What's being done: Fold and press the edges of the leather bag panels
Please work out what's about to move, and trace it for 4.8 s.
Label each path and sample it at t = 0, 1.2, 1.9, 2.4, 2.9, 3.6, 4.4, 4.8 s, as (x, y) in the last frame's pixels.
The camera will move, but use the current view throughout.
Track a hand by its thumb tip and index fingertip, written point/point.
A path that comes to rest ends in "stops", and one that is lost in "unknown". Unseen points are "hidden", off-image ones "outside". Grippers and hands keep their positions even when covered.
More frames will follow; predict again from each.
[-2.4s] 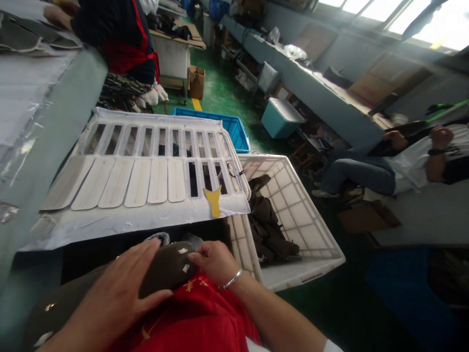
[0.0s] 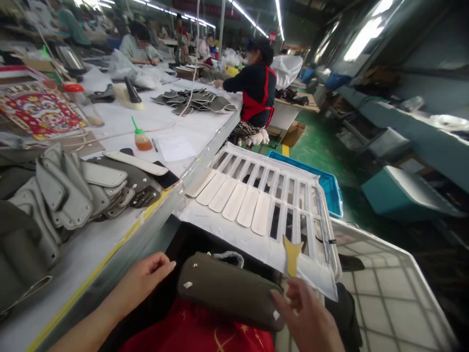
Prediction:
olive leather bag with metal studs: (231, 291) (224, 287) (225, 280) (228, 283) (226, 284) (226, 285) (215, 283) (243, 294)
left hand: (178, 261)/(169, 274) (184, 267)/(173, 277) (184, 266)/(173, 276) (188, 267)/(174, 278) (188, 267)/(173, 275) (187, 272)/(171, 274) unknown
right hand: (270, 294)/(278, 284) (179, 297)/(193, 254) (174, 300)/(193, 252) (175, 302)/(194, 251) (176, 299)/(193, 253) (180, 304)/(195, 253) (207, 317)/(225, 262) (261, 329)/(270, 275)

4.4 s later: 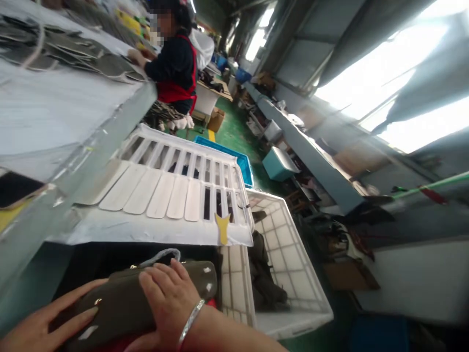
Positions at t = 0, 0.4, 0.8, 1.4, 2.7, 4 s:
olive leather bag with metal studs: (132, 303) (172, 292) (154, 295) (148, 299) (140, 300) (137, 308)
right hand: (126, 349)/(144, 272) (193, 311)/(200, 257) (218, 281)/(222, 288) (217, 279)/(223, 288) (137, 299)/(158, 272) (139, 305)/(155, 272)

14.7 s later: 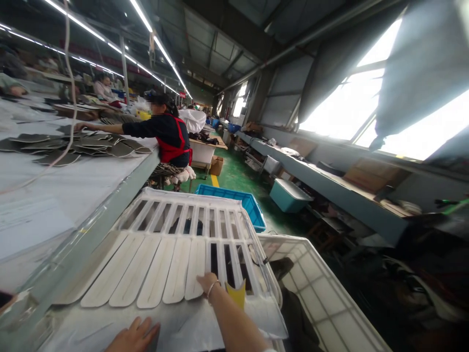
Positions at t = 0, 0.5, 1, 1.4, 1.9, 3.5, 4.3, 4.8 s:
bag lining with white oblong base panel: (195, 268) (220, 264) (240, 238) outside outside outside outside outside
right hand: (197, 271)/(196, 271) (225, 281)/(218, 279) (259, 245)/(250, 250) (275, 349)/outside outside outside outside outside

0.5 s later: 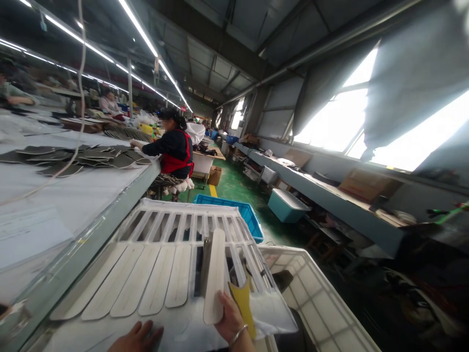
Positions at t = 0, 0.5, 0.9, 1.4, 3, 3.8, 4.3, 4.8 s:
bag lining with white oblong base panel: (215, 276) (233, 248) outside outside outside outside outside outside
right hand: (219, 293)/(213, 292) (251, 254)/(243, 260) outside outside outside outside outside outside

